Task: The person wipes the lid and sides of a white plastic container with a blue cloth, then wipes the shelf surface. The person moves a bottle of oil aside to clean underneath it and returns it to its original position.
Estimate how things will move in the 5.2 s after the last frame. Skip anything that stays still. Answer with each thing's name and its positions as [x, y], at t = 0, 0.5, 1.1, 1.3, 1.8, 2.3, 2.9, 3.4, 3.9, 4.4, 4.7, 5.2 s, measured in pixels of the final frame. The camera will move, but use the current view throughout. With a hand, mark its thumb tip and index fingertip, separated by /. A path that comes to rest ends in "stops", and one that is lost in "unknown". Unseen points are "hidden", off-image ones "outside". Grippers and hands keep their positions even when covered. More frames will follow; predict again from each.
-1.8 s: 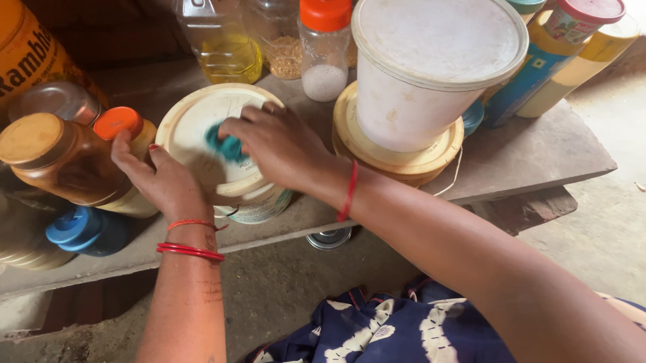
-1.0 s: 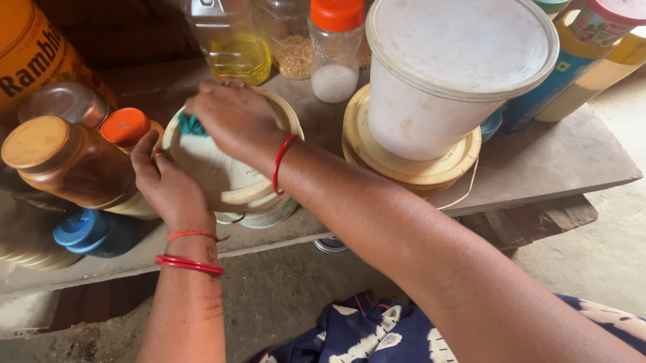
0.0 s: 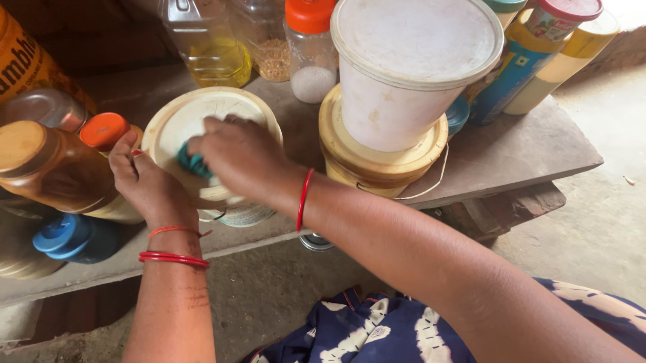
blue-green cloth: [193, 161] [188, 173] [177, 116] [207, 105] [205, 163] [225, 129] [159, 147] [213, 108] [238, 131] [234, 108] [223, 95] [235, 106]
left hand: [140, 153]/[137, 134] [113, 153]/[126, 137] [142, 148]/[133, 135] [144, 149]/[135, 135] [143, 150]/[136, 136] [145, 150]/[139, 137] [139, 147]/[131, 137] [145, 147]/[137, 134] [144, 147]/[132, 138] [170, 165]/[153, 136] [169, 165]/[163, 138] [156, 156]/[167, 139]
right hand: [217, 157]/[199, 157] [205, 177]/[191, 170] [189, 114]/[195, 114] [221, 108]/[227, 107] [219, 158]/[214, 158] [241, 134]/[233, 134] [167, 146]/[154, 138] [232, 104]/[231, 105] [251, 138]/[256, 124] [242, 105]/[238, 93] [225, 80]/[223, 79] [235, 93]/[238, 87]

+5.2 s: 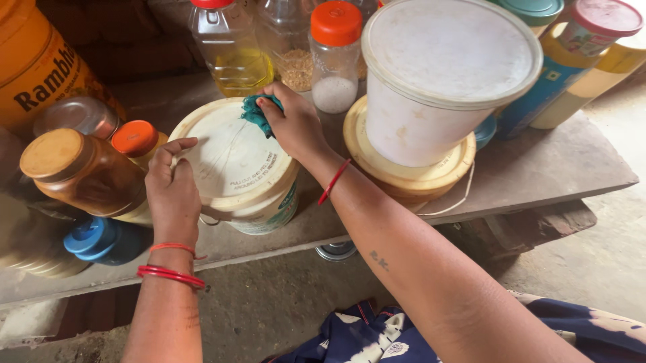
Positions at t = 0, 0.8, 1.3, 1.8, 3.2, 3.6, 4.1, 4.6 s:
cream-white lidded plastic bucket with teal label: [238, 165] [235, 150] [234, 146] [226, 144] [211, 149] [208, 149] [207, 147] [204, 146]
blue-green cloth: [259, 113] [291, 104] [293, 150] [282, 111] [276, 131] [266, 155] [271, 134] [259, 151]
left hand: [184, 161]/[194, 146] [275, 152]/[243, 133] [272, 150]/[247, 124] [274, 146]/[249, 119] [253, 184]/[249, 138] [235, 176]/[247, 135] [225, 195]/[214, 131] [223, 193]/[212, 137]
right hand: [260, 100]/[264, 94] [302, 116]/[300, 103] [301, 160]/[303, 141] [292, 118]/[287, 101] [285, 145]/[281, 120] [275, 170]/[276, 144] [284, 144]/[276, 120] [274, 160]/[272, 136]

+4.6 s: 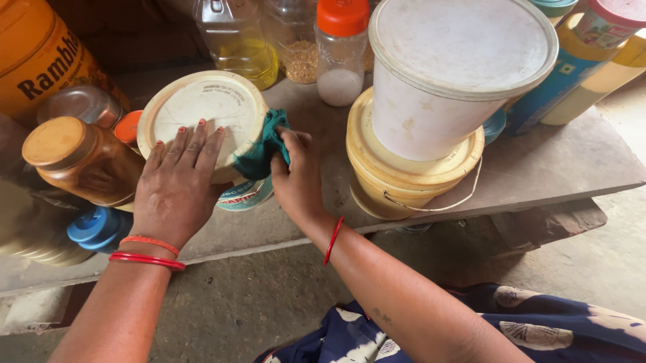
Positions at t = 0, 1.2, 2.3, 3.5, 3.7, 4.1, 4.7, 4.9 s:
cream-white lidded plastic bucket with teal label: [210, 139] [215, 145] [220, 141] [213, 146] [208, 146] [223, 141] [226, 142] [215, 130]
blue-green cloth: [264, 145] [281, 130] [281, 157] [273, 148] [281, 137] [292, 115] [288, 148] [288, 111]
left hand: [228, 187]/[218, 130] [239, 192]/[228, 130] [246, 181]/[232, 123] [248, 161]/[241, 110] [244, 187]/[216, 128] [282, 163]/[242, 112] [256, 180]/[249, 125] [238, 142]/[220, 99]
right hand: [280, 155]/[278, 130] [294, 135]/[288, 115] [292, 166]/[288, 149] [280, 161]/[282, 139] [288, 146]/[289, 125] [298, 130]/[294, 107] [292, 159]/[294, 135] [294, 121]/[300, 99]

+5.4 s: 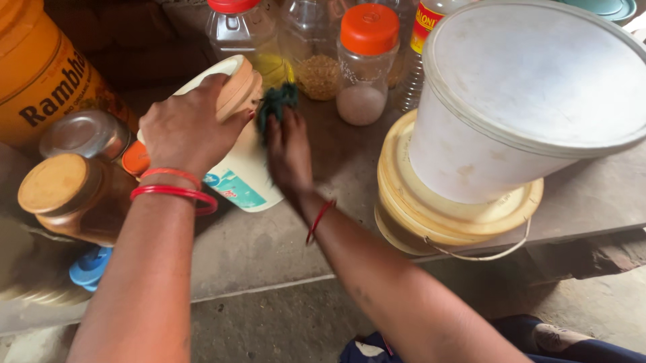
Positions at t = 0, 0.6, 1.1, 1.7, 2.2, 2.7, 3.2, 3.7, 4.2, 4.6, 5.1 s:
cream-white lidded plastic bucket with teal label: [222, 136] [221, 153] [228, 176] [235, 182] [232, 184] [248, 163] [250, 189] [245, 207] [251, 226] [267, 230] [268, 228]
blue-green cloth: [277, 106] [289, 131] [317, 155] [280, 132] [287, 155] [300, 133] [315, 140] [285, 160] [297, 118] [295, 107] [224, 196]
left hand: [246, 117]/[220, 82] [245, 161]/[216, 118] [265, 154]/[230, 110] [260, 176]/[235, 128] [254, 190]/[233, 139] [265, 152]/[225, 105] [306, 155]/[278, 119] [262, 197]/[251, 139] [314, 239]/[300, 182] [320, 204]/[284, 170] [180, 187]/[173, 160]
right hand: [273, 121]/[277, 111] [294, 141]/[287, 141] [321, 167]/[320, 145] [285, 134]/[273, 135] [291, 148]/[276, 152] [308, 152]/[306, 141] [318, 176]/[308, 158] [285, 163]/[272, 172] [311, 133]/[309, 119] [303, 106]/[296, 82] [248, 246]/[221, 219]

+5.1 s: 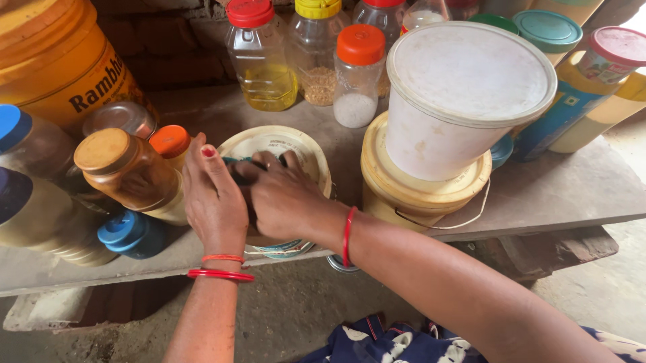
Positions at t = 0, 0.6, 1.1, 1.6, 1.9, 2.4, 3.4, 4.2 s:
blue-green cloth: [238, 168] [275, 131] [285, 158] [203, 154] [232, 125] [231, 123] [199, 154] [193, 163]
left hand: [208, 151]/[201, 136] [218, 183]/[197, 153] [205, 174]/[194, 157] [207, 182]/[182, 163] [206, 183]/[180, 158] [205, 183]/[181, 159] [207, 185]/[183, 163] [202, 181]/[180, 159]
right hand: [255, 209]/[235, 187] [282, 157]/[284, 150] [287, 191]/[287, 182] [221, 173]/[212, 165] [240, 149]/[237, 148] [240, 150]/[236, 152] [228, 170]/[212, 163] [223, 177]/[207, 170]

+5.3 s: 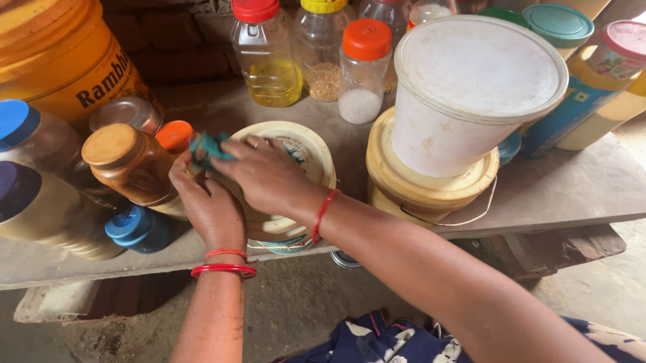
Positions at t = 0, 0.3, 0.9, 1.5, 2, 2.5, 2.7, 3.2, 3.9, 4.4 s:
blue-green cloth: [208, 149] [209, 145] [254, 124] [206, 175] [214, 179] [277, 130] [268, 126] [245, 205] [228, 160] [257, 133]
left hand: [208, 178]/[187, 154] [208, 179]/[189, 155] [206, 178]/[185, 154] [179, 169]/[187, 162] [182, 168]/[186, 161] [199, 176]/[184, 157] [195, 173]/[184, 159] [170, 173]/[181, 163] [188, 170]/[183, 162] [190, 174]/[183, 162]
right hand: [237, 176]/[215, 159] [237, 172]/[217, 157] [273, 152]/[260, 138] [249, 196]/[224, 185] [257, 201]/[233, 192] [289, 153]/[290, 147] [279, 153]/[274, 141] [262, 211]/[232, 196] [245, 164]/[233, 157] [266, 151]/[262, 145]

